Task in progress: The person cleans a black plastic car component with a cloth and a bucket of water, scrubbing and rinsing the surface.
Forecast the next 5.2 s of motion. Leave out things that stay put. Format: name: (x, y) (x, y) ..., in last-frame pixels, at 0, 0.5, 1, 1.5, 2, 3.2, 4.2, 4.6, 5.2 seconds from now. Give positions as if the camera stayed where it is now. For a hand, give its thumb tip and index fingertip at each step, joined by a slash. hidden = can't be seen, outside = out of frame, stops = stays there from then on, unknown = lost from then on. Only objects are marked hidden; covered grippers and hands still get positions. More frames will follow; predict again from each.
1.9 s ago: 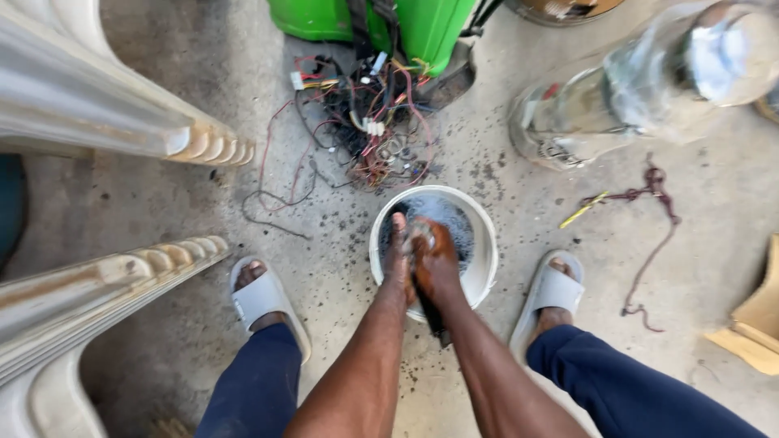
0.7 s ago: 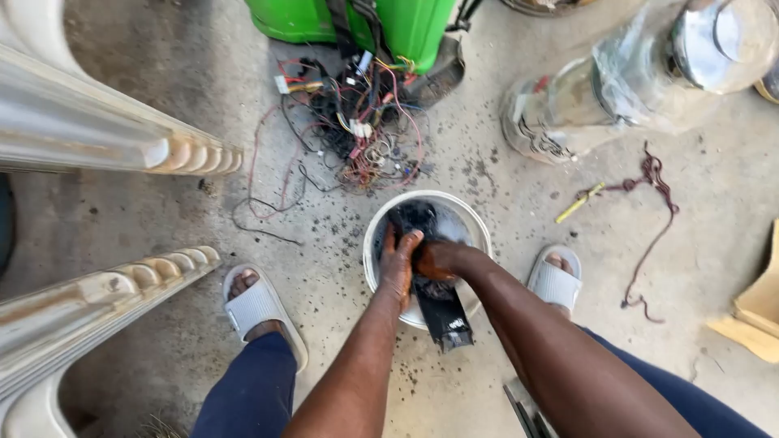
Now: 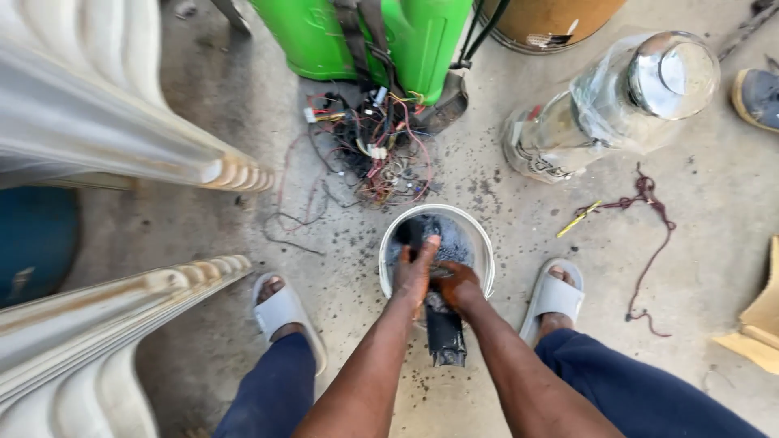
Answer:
black plastic car panel: (435, 292) (436, 348) (396, 325) (402, 336) (407, 338) (397, 331) (399, 290) (399, 289) (403, 299)
wet grey cleaning cloth: hidden (431, 276) (408, 279) (418, 261) (429, 236) (427, 280) (461, 273) (439, 280) (385, 269)
left hand: (435, 242)/(407, 248) (422, 346)/(417, 282) (391, 330)/(396, 286) (397, 343)/(407, 311) (396, 353)/(398, 325) (384, 341)/(384, 301) (390, 320)/(393, 298) (383, 313)/(389, 286) (389, 295)/(396, 277)
right hand: (425, 279)/(431, 266) (430, 284)/(427, 271) (406, 293)/(413, 265) (421, 255)/(427, 245) (435, 220)/(452, 218) (438, 255)/(429, 273) (467, 246)/(459, 251) (428, 304)/(449, 277) (401, 266)/(409, 244)

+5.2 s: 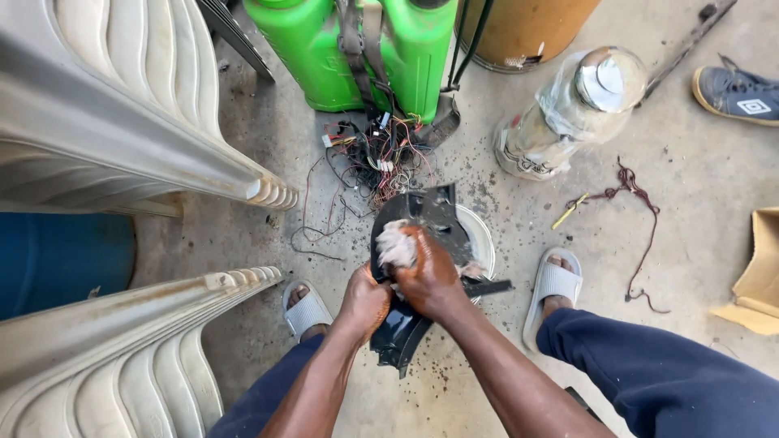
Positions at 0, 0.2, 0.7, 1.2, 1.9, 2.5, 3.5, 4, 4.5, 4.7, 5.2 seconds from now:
black plastic car panel: (414, 274) (413, 274) (396, 264) (413, 263) (403, 239) (411, 244) (403, 211) (440, 256) (430, 253) (427, 255) (395, 246)
wet grey cleaning cloth: (397, 246) (420, 222) (426, 246) (432, 259) (405, 276) (455, 241) (409, 272) (455, 257) (459, 251) (450, 234) (498, 247)
left hand: (402, 270)/(407, 256) (401, 267)/(406, 252) (392, 274)/(394, 258) (396, 268)/(401, 230) (385, 259)/(377, 224) (392, 265)/(385, 236) (406, 262)/(399, 267) (403, 277)/(416, 299) (437, 335)/(424, 294) (419, 285)/(409, 287) (375, 249)/(361, 243)
right hand: (410, 241)/(415, 224) (414, 225)/(422, 214) (427, 231)/(430, 227) (419, 277)/(436, 249) (414, 307)/(415, 268) (468, 237)/(489, 237) (400, 271)/(424, 261) (445, 247)/(485, 253) (475, 253)/(496, 247) (466, 244)/(491, 239) (509, 249)/(547, 247)

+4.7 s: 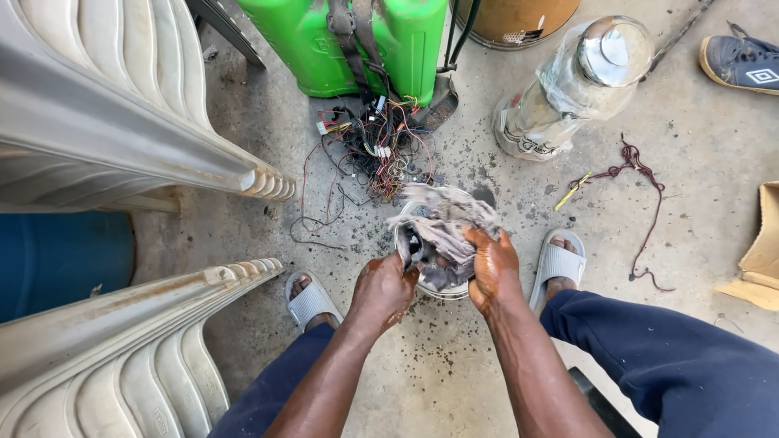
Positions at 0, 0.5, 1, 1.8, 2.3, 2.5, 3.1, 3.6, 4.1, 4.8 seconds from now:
black plastic car panel: (426, 249) (392, 242) (394, 255) (397, 249) (422, 227) (445, 224) (422, 237) (412, 235) (417, 240) (398, 241)
wet grey cleaning cloth: (448, 226) (498, 237) (445, 269) (461, 247) (423, 268) (437, 250) (443, 234) (423, 242) (442, 214) (462, 217)
left hand: (418, 280)/(409, 283) (372, 246)/(357, 240) (374, 261)/(353, 249) (372, 252)/(352, 238) (398, 249)/(390, 239) (409, 252)/(405, 249) (411, 248)/(407, 238) (395, 252)/(395, 256) (403, 250)/(408, 239) (373, 246)/(375, 243)
right hand: (465, 236)/(490, 230) (509, 238)/(547, 235) (433, 259)/(436, 231) (466, 247)/(471, 242) (423, 248)/(430, 254) (423, 240)/(434, 245) (433, 223)/(446, 227) (417, 228)/(428, 229) (421, 199)/(445, 209) (445, 213)/(473, 209)

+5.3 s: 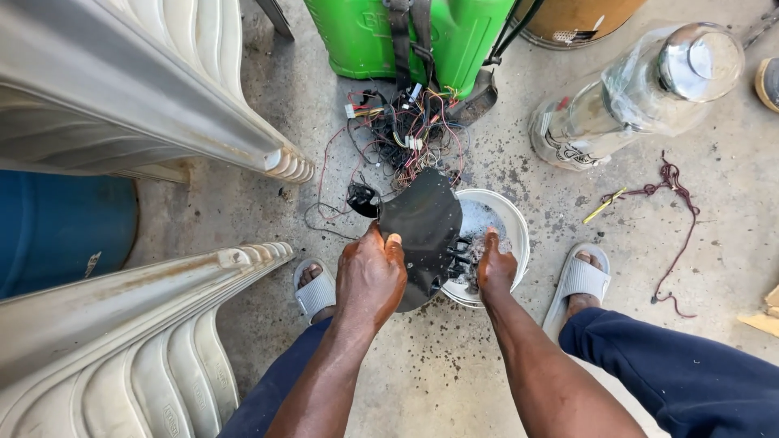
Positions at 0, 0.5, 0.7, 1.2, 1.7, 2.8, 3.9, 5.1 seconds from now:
black plastic car panel: (421, 235) (419, 235) (421, 231) (418, 226) (418, 221) (425, 217) (409, 236) (428, 351)
wet grey cleaning cloth: (483, 258) (465, 286) (461, 289) (455, 287) (493, 263) (478, 274) (503, 270) (514, 240)
left hand: (390, 244)/(395, 242) (389, 238)/(392, 235) (391, 236)/(394, 234) (389, 236)/(390, 229) (391, 229)/(386, 217) (395, 224)/(392, 214) (373, 232)/(367, 214) (396, 374)/(376, 337)
right hand: (483, 231)/(497, 259) (468, 293)/(465, 270) (466, 324)/(465, 275) (468, 316)/(467, 293) (483, 275)/(489, 266) (468, 292)/(471, 273) (489, 263)/(499, 253) (497, 238)/(492, 233)

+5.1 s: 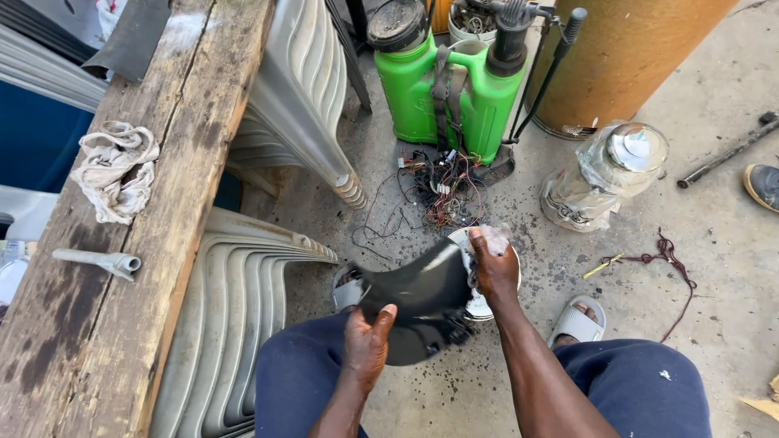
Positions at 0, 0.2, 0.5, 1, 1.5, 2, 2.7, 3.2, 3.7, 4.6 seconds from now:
black plastic car panel: (416, 302) (418, 297) (431, 308) (470, 339) (477, 374) (457, 359) (437, 347) (445, 317) (429, 320) (403, 297)
wet grey cleaning cloth: (489, 241) (452, 242) (413, 266) (397, 287) (409, 288) (414, 310) (405, 319) (396, 314) (383, 333) (449, 321)
left hand: (391, 307)/(383, 289) (402, 292)/(402, 274) (416, 298)/(421, 285) (424, 337)/(430, 324) (441, 355)/(444, 332) (429, 336)/(431, 338) (364, 326)/(386, 308) (354, 313)/(371, 297) (357, 313)/(374, 302) (323, 309)/(335, 295)
right hand: (474, 232)/(478, 239) (446, 244)/(460, 235) (423, 261)/(420, 249) (386, 295)/(386, 269) (404, 284)/(405, 259) (399, 324)/(415, 303) (409, 322)/(417, 308) (406, 345)/(403, 314) (398, 330)/(396, 308) (476, 328)/(488, 315)

